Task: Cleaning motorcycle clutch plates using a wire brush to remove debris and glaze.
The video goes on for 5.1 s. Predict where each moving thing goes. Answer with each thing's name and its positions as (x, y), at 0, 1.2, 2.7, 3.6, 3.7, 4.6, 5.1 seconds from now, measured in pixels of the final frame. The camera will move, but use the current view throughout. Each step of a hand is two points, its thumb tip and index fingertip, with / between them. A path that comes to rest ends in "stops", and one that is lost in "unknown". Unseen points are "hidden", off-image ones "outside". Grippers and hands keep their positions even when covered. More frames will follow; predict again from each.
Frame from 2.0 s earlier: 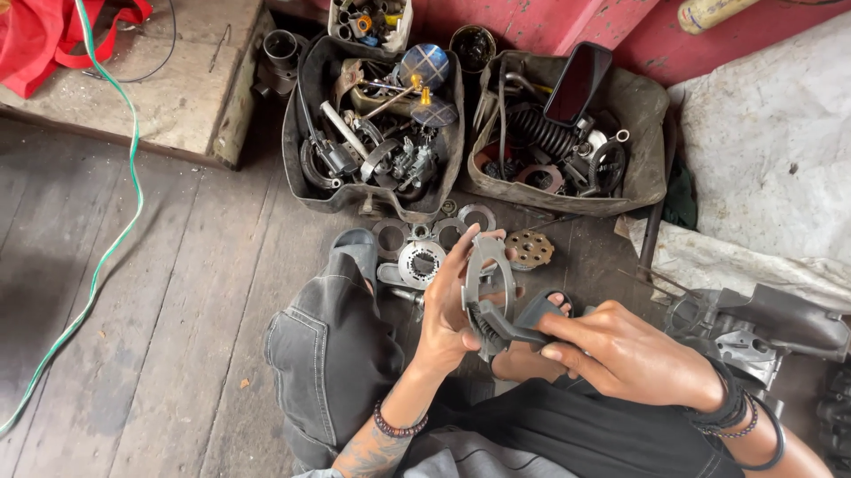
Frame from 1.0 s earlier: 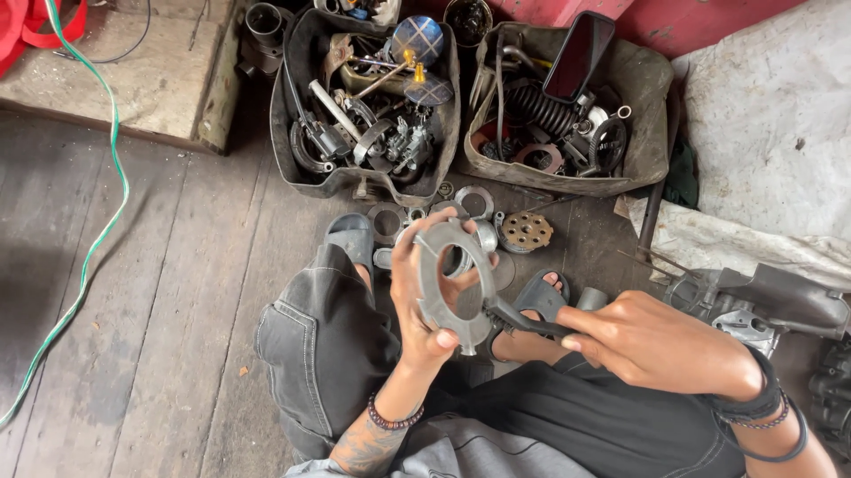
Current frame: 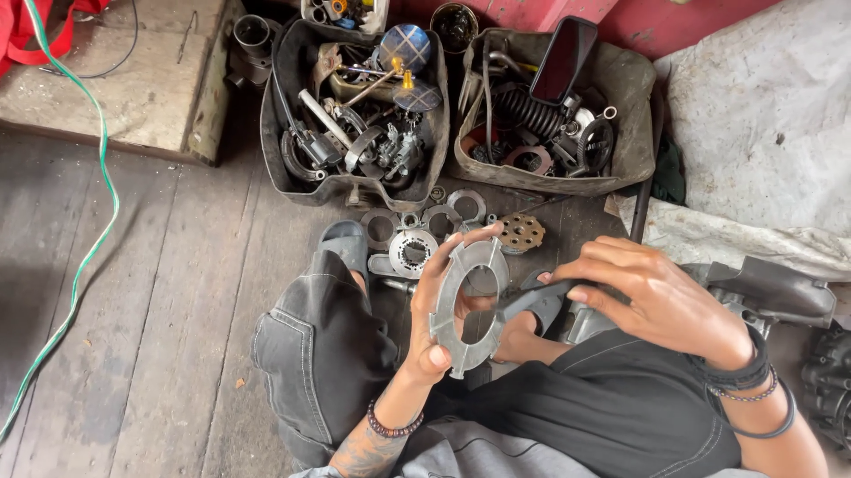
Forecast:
gray clutch plate with outer tabs: (469, 301) (510, 324) (504, 311) (498, 301) (496, 305) (503, 302) (452, 259)
black wire brush: (552, 288) (589, 263) (543, 282) (536, 283) (531, 327) (526, 310) (531, 337)
left hand: (451, 357)/(464, 233) (493, 376)/(528, 268) (520, 371)/(513, 256) (499, 365)/(515, 247) (490, 369)/(515, 252) (491, 350)/(526, 261) (457, 300)/(408, 204)
right hand: (570, 297)/(553, 279) (592, 273)/(609, 252) (556, 298)/(560, 280) (550, 295)/(558, 286) (544, 337)/(553, 335) (537, 320)/(542, 314) (540, 342)/(533, 344)

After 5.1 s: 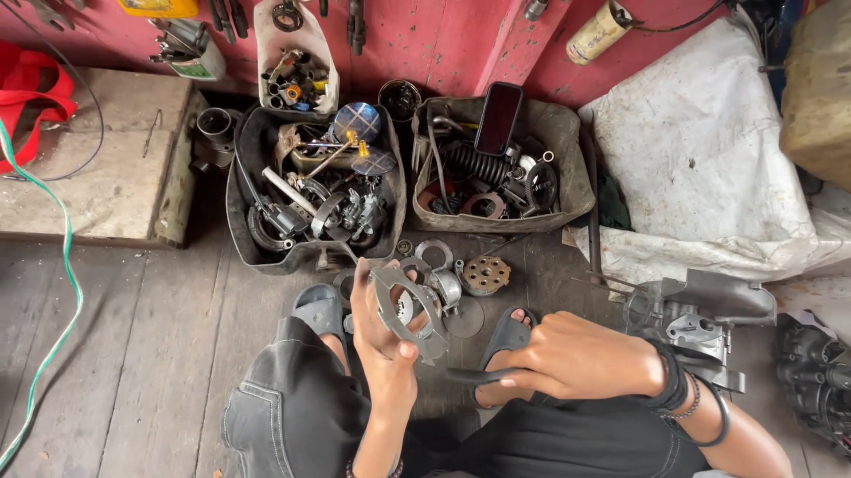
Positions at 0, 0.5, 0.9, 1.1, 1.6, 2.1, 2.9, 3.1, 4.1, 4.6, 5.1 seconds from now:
gray clutch plate with outer tabs: (407, 309) (423, 305) (435, 307) (436, 299) (477, 266) (512, 255) (511, 268) (495, 284) (579, 252) (510, 286) (483, 252)
black wire brush: (495, 376) (501, 320) (468, 322) (473, 315) (561, 257) (613, 238) (559, 192) (559, 308) (804, 244) (596, 287) (593, 294)
left hand: (411, 347)/(365, 263) (447, 343)/(393, 259) (450, 343)/(402, 263) (417, 330)/(402, 261) (428, 308)/(393, 263) (460, 263)/(451, 209) (479, 334)/(489, 260) (458, 243)/(487, 135) (487, 279)/(465, 185) (497, 266)/(494, 192) (453, 193)/(437, 151)
right hand: (502, 379)/(499, 382) (501, 350)/(511, 338) (464, 370)/(454, 334) (467, 354)/(460, 326) (533, 271)/(558, 276) (574, 267)/(586, 274) (539, 215)/(545, 231) (516, 337)/(528, 325) (650, 265)/(660, 256) (604, 293)/(591, 266) (572, 333)/(571, 283)

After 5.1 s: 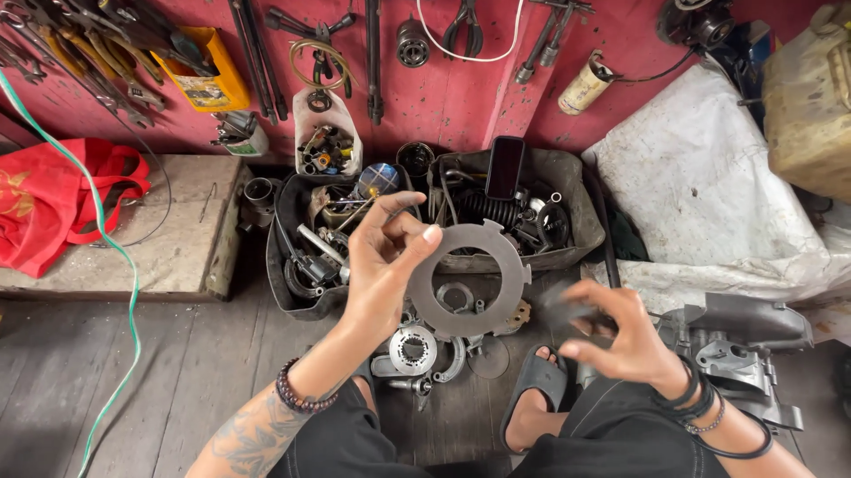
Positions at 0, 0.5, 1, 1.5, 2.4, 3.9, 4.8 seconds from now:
gray clutch plate with outer tabs: (468, 280) (507, 284) (558, 236) (501, 303) (515, 263) (522, 331) (421, 397)
black wire brush: (574, 316) (595, 261) (648, 254) (619, 304) (624, 263) (605, 357) (469, 351)
left hand: (438, 232)/(424, 201) (477, 238)/(475, 219) (472, 248)/(539, 261) (400, 216)/(494, 189) (391, 229)/(508, 209) (461, 298)/(509, 293) (413, 404)/(420, 372)
right hand: (557, 352)/(555, 309) (572, 278)/(551, 281) (618, 255)/(586, 240) (547, 306)/(540, 303) (566, 272)/(569, 259) (559, 345)/(563, 293) (465, 359)/(487, 360)

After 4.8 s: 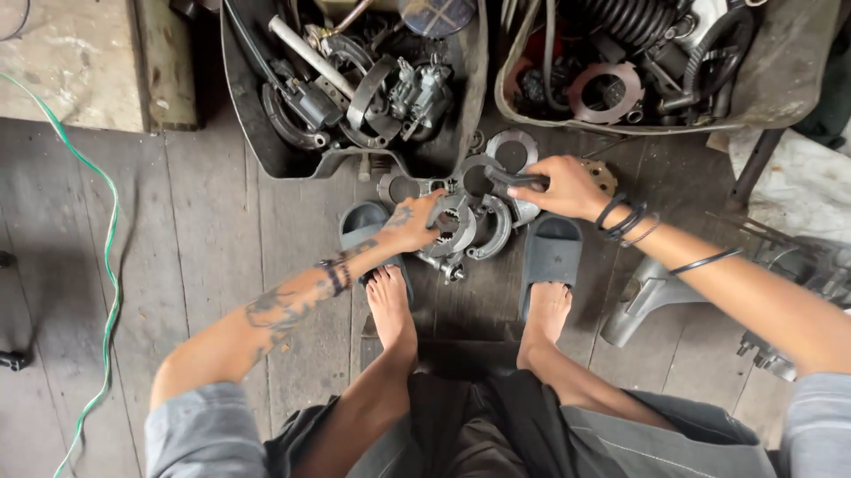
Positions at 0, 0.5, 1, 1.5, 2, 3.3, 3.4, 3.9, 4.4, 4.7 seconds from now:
gray clutch plate with outer tabs: (448, 223) (436, 227) (426, 212) (454, 202) (444, 223) (454, 217) stops
black wire brush: (521, 181) (474, 199) (554, 188) (563, 188) (552, 212) (550, 271) (548, 290) (549, 309) (543, 337) (552, 315)
silver slotted clutch plate with inner teeth: (449, 224) (443, 231) (518, 198) (529, 200) (502, 208) (529, 253) (526, 251) (524, 233) (525, 262) (518, 257)
left hand: (438, 230)/(448, 191) (430, 241)/(434, 219) (424, 217)/(419, 196) (450, 206)/(442, 184) (468, 235)/(473, 224) (521, 316)/(548, 213) (521, 314)/(540, 208) (533, 310)/(523, 175) (516, 346)/(537, 206) (512, 343)/(533, 198)
right hand: (514, 192)/(542, 196) (468, 217)/(472, 216) (543, 208)/(549, 210) (558, 208)/(562, 207) (552, 231)/(555, 223) (562, 282)/(544, 284) (560, 291)/(547, 295) (559, 313)/(550, 310) (545, 344)/(542, 334) (555, 325)/(555, 317)

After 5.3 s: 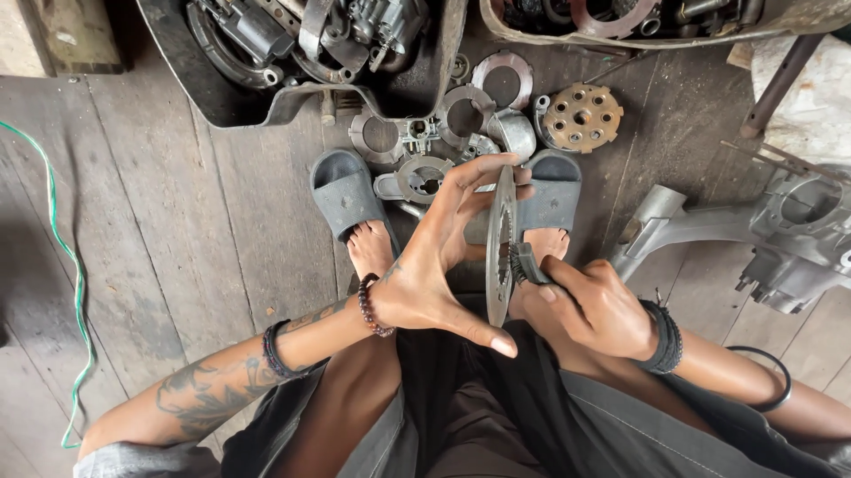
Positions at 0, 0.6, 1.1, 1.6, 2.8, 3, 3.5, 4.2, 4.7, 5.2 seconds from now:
black wire brush: (543, 278) (529, 296) (565, 268) (588, 274) (572, 295) (546, 337) (556, 283) (574, 277) (555, 320) (561, 268)
silver slotted clutch plate with inner teeth: (501, 246) (486, 237) (495, 264) (502, 279) (510, 325) (505, 308) (500, 301) (531, 312) (525, 296) (511, 307)
left hand: (505, 350)/(511, 161) (490, 323)/(497, 150) (475, 346)/(509, 181) (478, 340)/(518, 201) (487, 424)/(546, 251) (491, 400)/(529, 239) (485, 394)/(523, 224) (526, 399)/(554, 245) (523, 387)/(541, 224) (509, 399)/(528, 228)
right hand: (551, 291)/(544, 285) (533, 305)/(543, 307) (560, 280)/(575, 272) (593, 276)/(612, 288) (593, 310)/(573, 283) (564, 344)/(531, 327) (566, 289)/(571, 319) (581, 284)/(546, 287) (559, 334)/(550, 312) (574, 275)/(553, 291)

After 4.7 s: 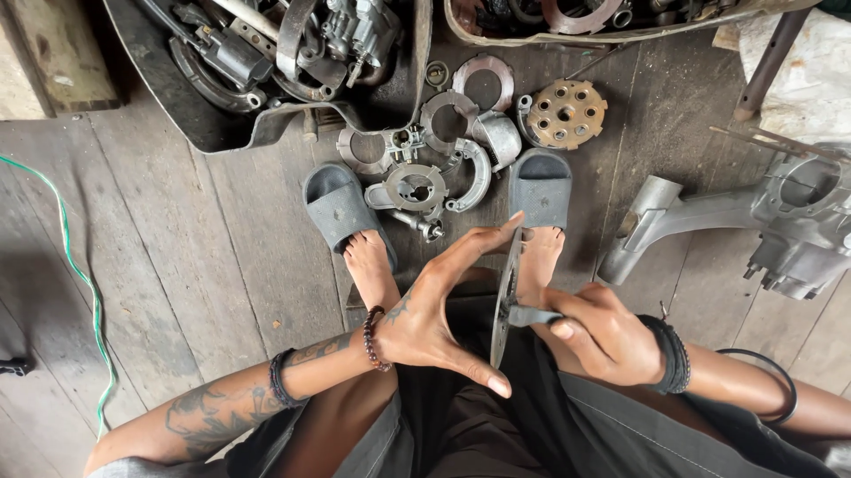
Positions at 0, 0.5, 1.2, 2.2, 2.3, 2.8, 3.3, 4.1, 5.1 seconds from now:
black wire brush: (548, 317) (550, 265) (538, 294) (556, 344) (563, 324) (585, 261) (548, 327) (546, 312) (645, 196)
silver slotted clutch plate with inner teeth: (505, 297) (489, 310) (478, 313) (516, 304) (517, 304) (525, 320) (499, 270) (482, 269) (463, 261)
left hand: (506, 389)/(520, 224) (491, 402)/(504, 230) (474, 412)/(490, 229) (508, 400)/(536, 220) (509, 401)/(536, 226) (516, 409)/(549, 232) (498, 370)/(509, 192) (491, 360)/(488, 195) (464, 360)/(461, 159)
right hand: (553, 331)/(543, 309) (561, 272)/(544, 288) (549, 294)/(511, 278) (560, 349)/(551, 331) (568, 326)/(555, 324) (589, 269)/(576, 287) (551, 335)/(541, 321) (555, 326)/(543, 304) (655, 203)/(639, 221)

